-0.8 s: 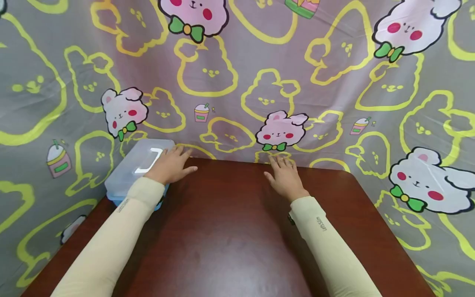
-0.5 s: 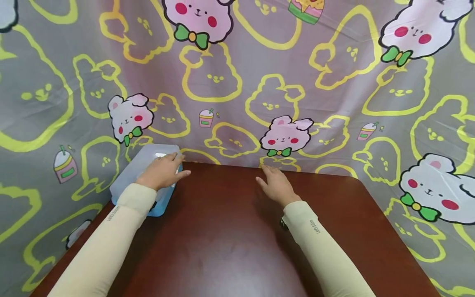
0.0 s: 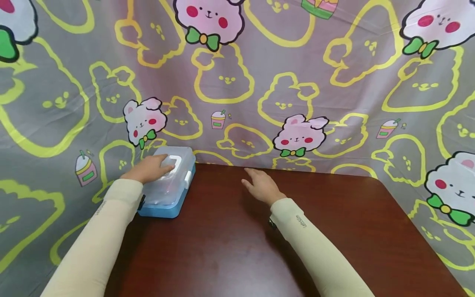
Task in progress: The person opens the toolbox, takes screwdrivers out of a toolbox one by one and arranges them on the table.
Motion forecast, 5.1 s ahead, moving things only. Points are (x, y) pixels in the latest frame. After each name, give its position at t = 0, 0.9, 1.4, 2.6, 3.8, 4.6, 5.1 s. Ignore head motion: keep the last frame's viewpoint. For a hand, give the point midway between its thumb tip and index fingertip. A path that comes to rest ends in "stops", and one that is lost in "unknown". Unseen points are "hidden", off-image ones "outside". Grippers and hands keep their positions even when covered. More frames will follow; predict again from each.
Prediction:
blue toolbox with clear lid: (167, 183) (167, 183) (167, 183) (170, 181) (176, 187) (182, 192) (187, 195)
left hand: (170, 161) (159, 157) (156, 160) (158, 165) (163, 171) (169, 175) (175, 178)
right hand: (243, 175) (210, 173) (196, 168) (184, 174) (192, 178) (199, 183) (205, 186)

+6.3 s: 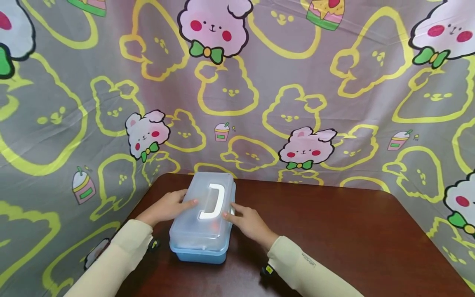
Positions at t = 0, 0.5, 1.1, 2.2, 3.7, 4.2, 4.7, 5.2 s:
blue toolbox with clear lid: (204, 218) (211, 220) (219, 223) (226, 225) (230, 223) stops
left hand: (194, 197) (201, 199) (210, 202) (216, 203) (251, 253) stops
right hand: (226, 208) (234, 211) (243, 214) (255, 215) (255, 214) (261, 214) (260, 223) (257, 226)

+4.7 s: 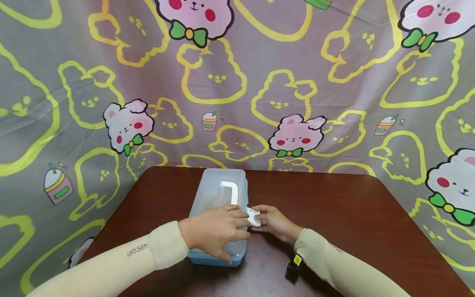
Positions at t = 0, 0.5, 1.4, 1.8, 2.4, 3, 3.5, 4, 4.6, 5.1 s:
blue toolbox with clear lid: (219, 217) (219, 217) (216, 216) (215, 215) (214, 215) (210, 214) (205, 214) (199, 215) (194, 215) (193, 216)
left hand: (240, 251) (239, 251) (232, 243) (225, 237) (213, 230) (187, 223) (168, 213) (150, 199) (133, 206) (131, 208)

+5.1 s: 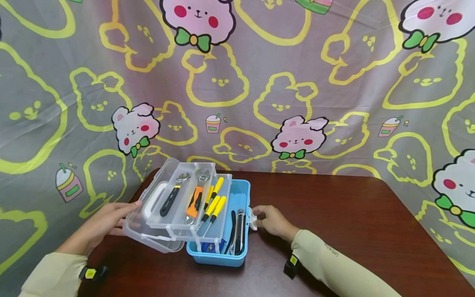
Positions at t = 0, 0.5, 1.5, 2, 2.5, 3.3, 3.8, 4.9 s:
left hand: (136, 207) (138, 212) (144, 221) unknown
right hand: (251, 220) (251, 220) (251, 219) (251, 220) (251, 219) (255, 210) (241, 191) (207, 181)

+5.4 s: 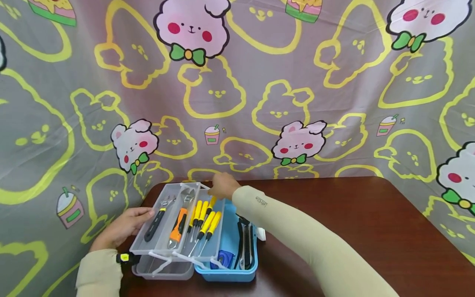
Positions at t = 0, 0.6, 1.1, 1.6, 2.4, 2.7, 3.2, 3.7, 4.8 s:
yellow-handled screwdriver: (210, 208) (209, 209) (210, 209) (207, 203) (203, 198) (205, 198) (210, 192) (221, 189) (254, 197)
right hand: (206, 189) (207, 196) (208, 194) (206, 190) (200, 180) (201, 177) (205, 172) (214, 169) (248, 177)

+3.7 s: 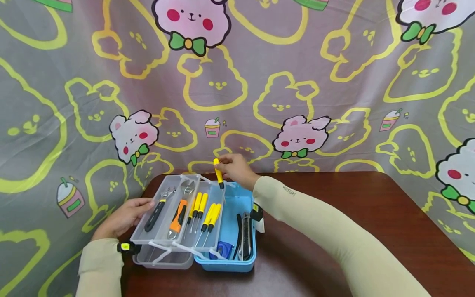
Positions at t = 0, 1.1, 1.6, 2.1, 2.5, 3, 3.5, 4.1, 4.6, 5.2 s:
yellow-handled screwdriver: (221, 183) (254, 192) (269, 197) (278, 204) (282, 208) (287, 209) stops
right hand: (214, 163) (248, 172) (264, 179) (274, 187) (278, 191) (284, 193) (285, 196) (284, 197) (285, 196) (281, 186)

